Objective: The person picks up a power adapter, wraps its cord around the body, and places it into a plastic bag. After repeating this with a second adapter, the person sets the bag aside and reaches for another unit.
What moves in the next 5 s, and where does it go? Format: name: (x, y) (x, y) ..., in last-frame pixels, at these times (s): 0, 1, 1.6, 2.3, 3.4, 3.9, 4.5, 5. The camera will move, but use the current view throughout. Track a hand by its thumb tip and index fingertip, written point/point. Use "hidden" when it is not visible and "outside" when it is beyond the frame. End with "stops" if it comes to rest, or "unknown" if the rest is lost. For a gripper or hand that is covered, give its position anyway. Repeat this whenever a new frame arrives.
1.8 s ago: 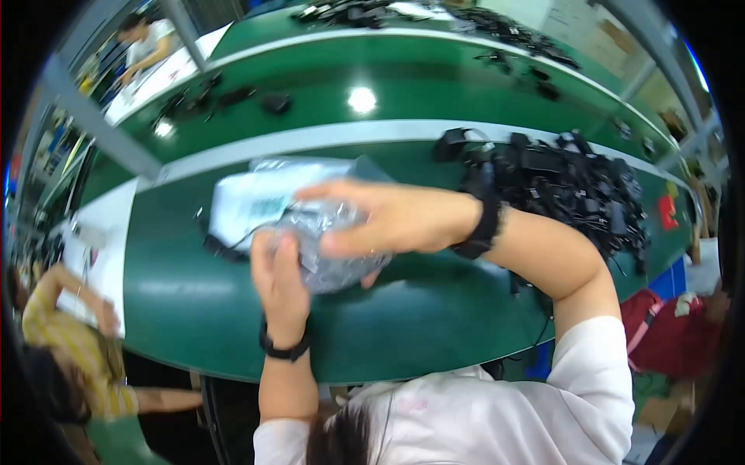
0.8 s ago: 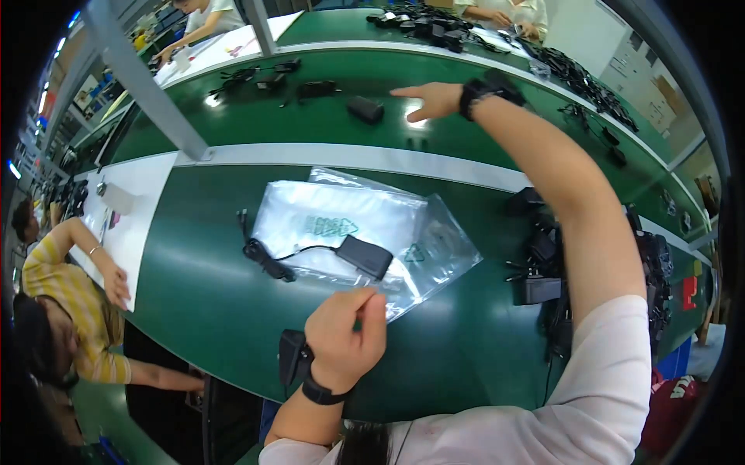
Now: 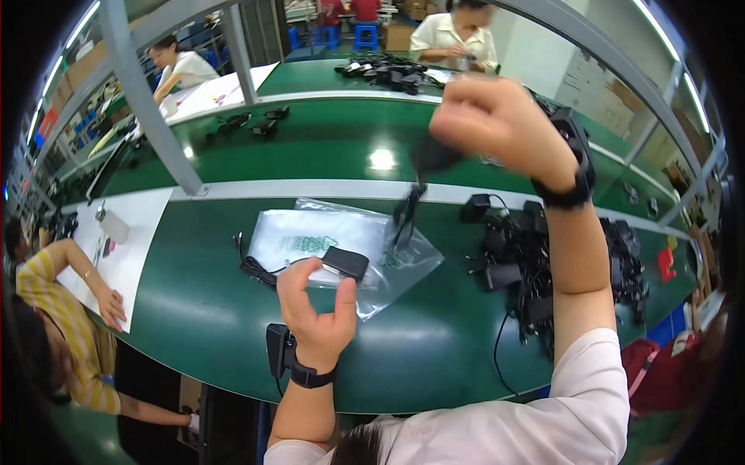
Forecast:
black power adapter with cord: (435, 151) (325, 198) (424, 192) (406, 207) (421, 254) (406, 249) (424, 225) (423, 225)
left hand: (351, 278)/(323, 260) (337, 195)/(317, 164) (420, 204)/(399, 183) (385, 206)/(373, 185) (398, 231)/(367, 209) (404, 245)/(368, 212) (422, 235)/(376, 198) (413, 238)/(383, 198)
right hand: (439, 118)/(448, 115) (413, 198)/(398, 185) (419, 210)/(423, 173) (396, 228)/(395, 180) (413, 186)/(378, 188) (415, 212)/(391, 218) (435, 227)/(409, 190) (401, 272)/(418, 191)

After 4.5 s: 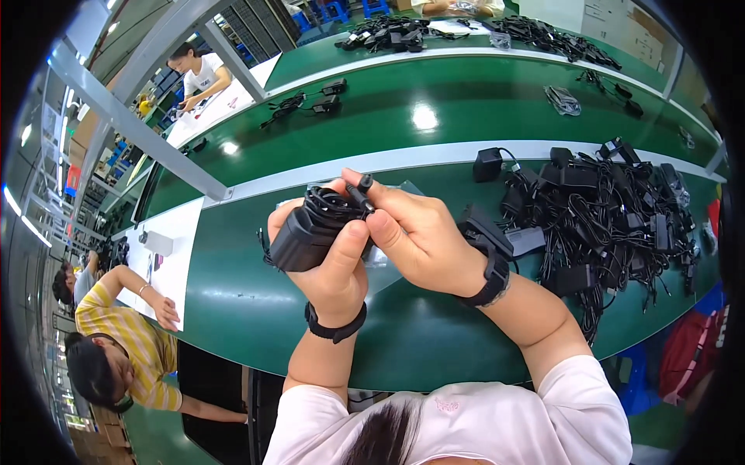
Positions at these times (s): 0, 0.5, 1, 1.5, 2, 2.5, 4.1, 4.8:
black power adapter with cord: (307, 235) (315, 227) (601, 100) (660, 157) (639, 150) (612, 142) (412, 203) (391, 240)
clear plastic bag: (407, 233) (407, 233) (407, 233) (428, 213) (408, 228) (289, 192) (380, 251) (357, 230)
left hand: (358, 228)/(310, 197) (343, 235)/(327, 191) (340, 230)/(328, 210) (436, 233)/(418, 223) (358, 272)/(368, 263) (271, 204)/(254, 213) (379, 244)/(374, 241) (384, 262)/(378, 264)
right hand: (371, 217)/(352, 177) (346, 268)/(352, 179) (643, 125)/(603, 92) (669, 152)/(644, 107) unknown

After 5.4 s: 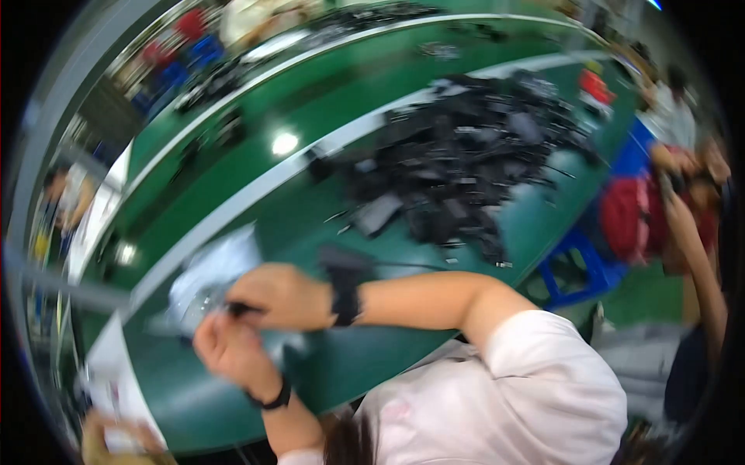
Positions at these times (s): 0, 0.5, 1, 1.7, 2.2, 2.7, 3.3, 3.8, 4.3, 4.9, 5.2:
black power adapter with cord: (236, 309) (238, 300) (228, 287) (226, 275) (238, 265) (220, 290) (220, 293) (221, 294) (223, 290) (219, 294) (230, 294)
clear plastic bag: (204, 308) (230, 280) (222, 271) (233, 269) (242, 260) (226, 281) (231, 284) (227, 286) (235, 278) (229, 268) (233, 270)
left hand: (220, 315)/(220, 311) (271, 301)/(262, 301) (262, 309)/(252, 306) (202, 312)/(212, 276) (221, 283)/(242, 262) (214, 298)/(216, 274) (233, 300)/(216, 274) (231, 297)/(216, 275) (233, 292)/(223, 276) (218, 298)/(211, 279) (237, 293)/(213, 275)
right hand: (244, 321)/(232, 295) (250, 304)/(218, 270) (230, 308)/(202, 254) (218, 300)/(211, 252) (233, 272)/(210, 227) (243, 293)/(207, 251) (233, 276)/(219, 261) (241, 270)/(223, 266) (224, 253)/(221, 252) (229, 271)/(218, 241) (224, 259)/(212, 267)

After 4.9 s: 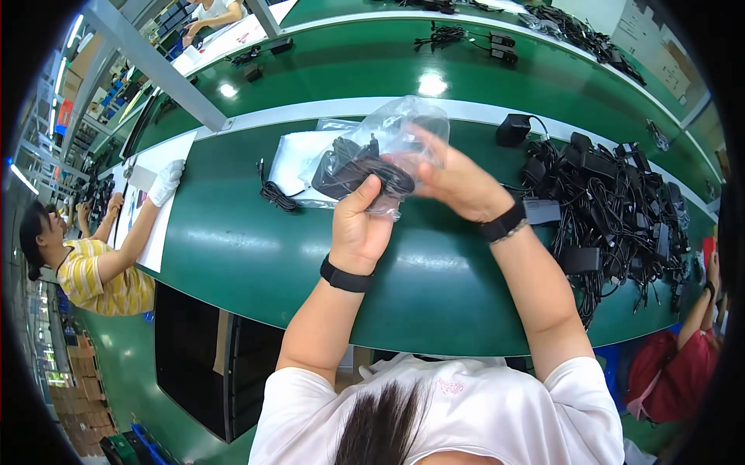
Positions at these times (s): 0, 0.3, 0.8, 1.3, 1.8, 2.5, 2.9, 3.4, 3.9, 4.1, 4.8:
black power adapter with cord: (349, 172) (368, 179) (443, 191) (398, 211) (467, 222) (458, 220) (449, 217) (448, 38) (469, 59) stops
clear plastic bag: (378, 157) (388, 161) (445, 163) (391, 183) (463, 198) (458, 214) (448, 216) (446, 39) (469, 59) stops
black power adapter with cord: (503, 55) (503, 55) (503, 55) (503, 55) (503, 55) (503, 55) (503, 55) (503, 55) (503, 55) (518, 21) (422, 107)
left hand: (374, 177)/(373, 155) (401, 186)/(380, 153) (425, 187)/(381, 148) (374, 176)/(385, 188) (345, 166)/(351, 161) (327, 155)/(327, 140) (334, 163)/(345, 175) (342, 178)/(337, 180) (347, 178)/(343, 185) (342, 182)/(336, 187) (348, 158)/(401, 155)
right hand: (426, 163)/(404, 127) (414, 148)/(387, 145) (436, 140)/(441, 148) (409, 159)/(416, 168) (387, 151)/(397, 176) (380, 182)/(369, 160) (392, 207)/(358, 183) (441, 70)/(437, 58) (521, 63)/(525, 43) (520, 71)/(527, 52) (472, 84)/(455, 97)

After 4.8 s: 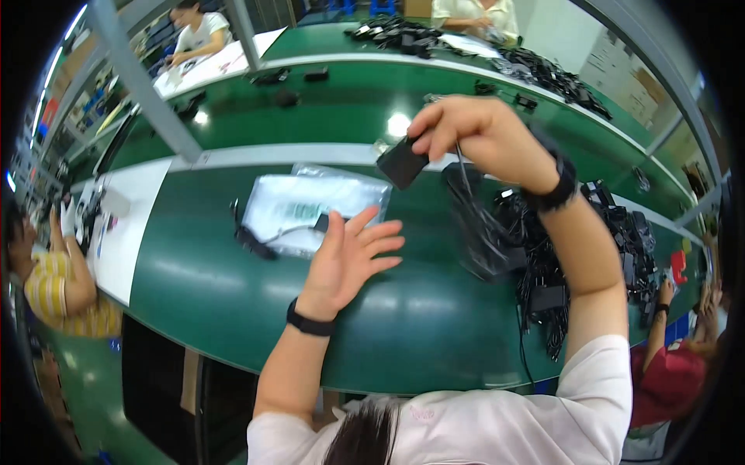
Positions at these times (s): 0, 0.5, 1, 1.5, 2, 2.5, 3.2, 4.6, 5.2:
black power adapter with cord: (403, 162) (259, 241) (325, 243) (331, 238) (327, 236) (322, 234) (337, 238) (335, 242) (420, 205)
left hand: (330, 211)/(379, 207) (264, 208)/(273, 196) (368, 239)/(344, 210) (370, 234)/(350, 208) (363, 223)/(341, 214) (364, 224)/(344, 217) (374, 234)/(345, 225) (362, 235)/(323, 220) (358, 220)/(343, 182)
right hand: (455, 145)/(439, 159) (387, 299)/(342, 281) (376, 220)/(369, 200) (383, 224)/(380, 188) (381, 232)/(378, 200) (373, 239)/(364, 197) (374, 246)/(370, 201) (373, 237)/(351, 227) (404, 204)/(413, 181)

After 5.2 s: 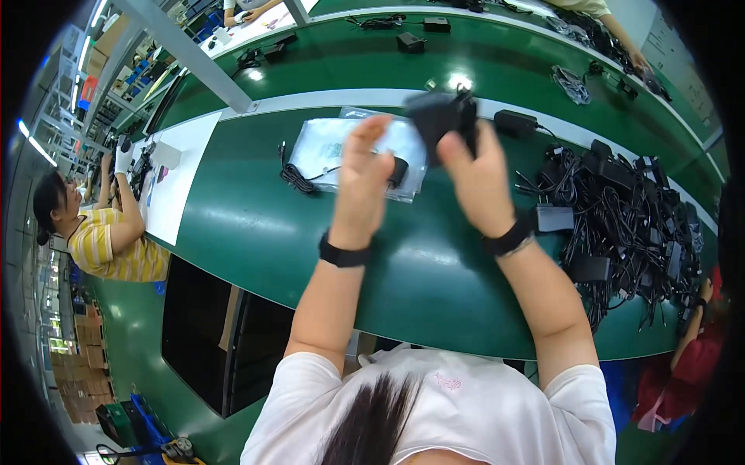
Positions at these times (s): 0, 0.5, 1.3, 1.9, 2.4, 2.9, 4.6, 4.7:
black power adapter with cord: (436, 123) (591, 84) (644, 108) (633, 101) (665, 110) (475, 143) (466, 185) (463, 185)
black power adapter with cord: (393, 170) (357, 150) (321, 138) stops
clear plastic bag: (349, 151) (349, 151) (369, 155) (348, 152) (354, 166) (449, 195) (439, 198) (439, 200)
left hand: (389, 153)/(377, 118) (370, 174)/(364, 140) (383, 149)/(378, 153) (344, 138)/(320, 126) (356, 171)/(349, 151) (482, 209)/(452, 156) (436, 167)/(436, 164) (435, 167)/(437, 166)
right hand: (437, 138)/(450, 119) (609, 111)/(593, 83) (663, 135)/(649, 102) (653, 129)/(636, 96) (680, 131)/(665, 103) (495, 142)/(474, 149) (473, 203)/(485, 159) (472, 202)/(486, 159)

